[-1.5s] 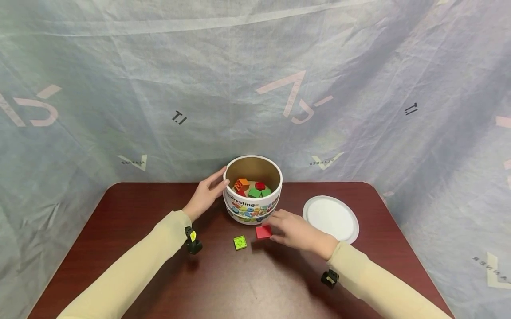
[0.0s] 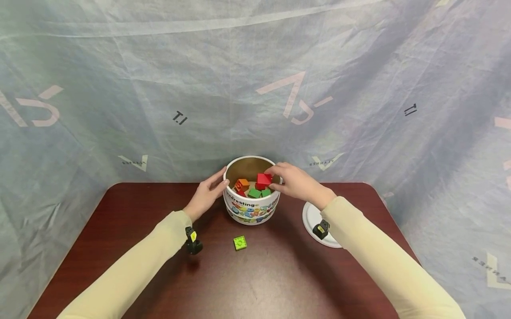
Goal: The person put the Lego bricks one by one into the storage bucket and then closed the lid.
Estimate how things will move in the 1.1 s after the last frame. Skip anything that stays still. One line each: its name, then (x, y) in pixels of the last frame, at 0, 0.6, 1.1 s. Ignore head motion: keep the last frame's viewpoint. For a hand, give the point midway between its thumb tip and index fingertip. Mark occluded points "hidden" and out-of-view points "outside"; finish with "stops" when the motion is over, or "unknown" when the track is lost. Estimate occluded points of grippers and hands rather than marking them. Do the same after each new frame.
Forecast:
red square Lego brick: (264, 179) (260, 174) (254, 173)
right hand: (268, 182) (264, 176) (258, 174)

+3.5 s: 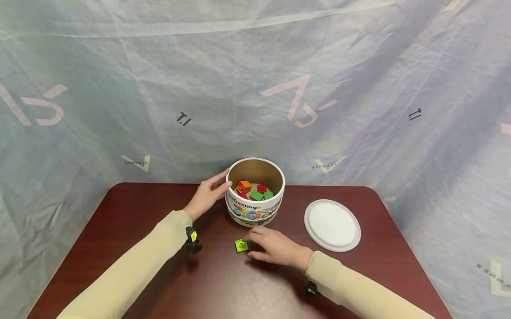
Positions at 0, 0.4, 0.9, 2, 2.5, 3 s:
lime green square Lego brick: (241, 245) (241, 245) (241, 246) (253, 249) (254, 236) (258, 202)
right hand: (246, 249) (241, 248) (241, 249) (255, 250) (256, 237) (261, 203)

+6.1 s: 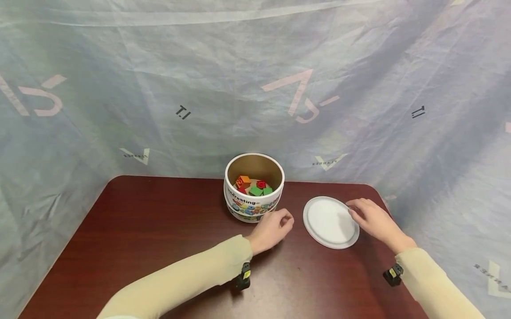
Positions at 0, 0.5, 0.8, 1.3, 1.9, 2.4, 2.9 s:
round white bucket lid: (331, 222) (331, 222) (331, 222) (332, 221) (330, 223) (328, 218) (330, 207)
left hand: (294, 222) (302, 223) (307, 222) (307, 220) (304, 223) (301, 219) (302, 212)
right hand: (349, 209) (359, 219) (359, 222) (360, 224) (360, 225) (361, 218) (364, 203)

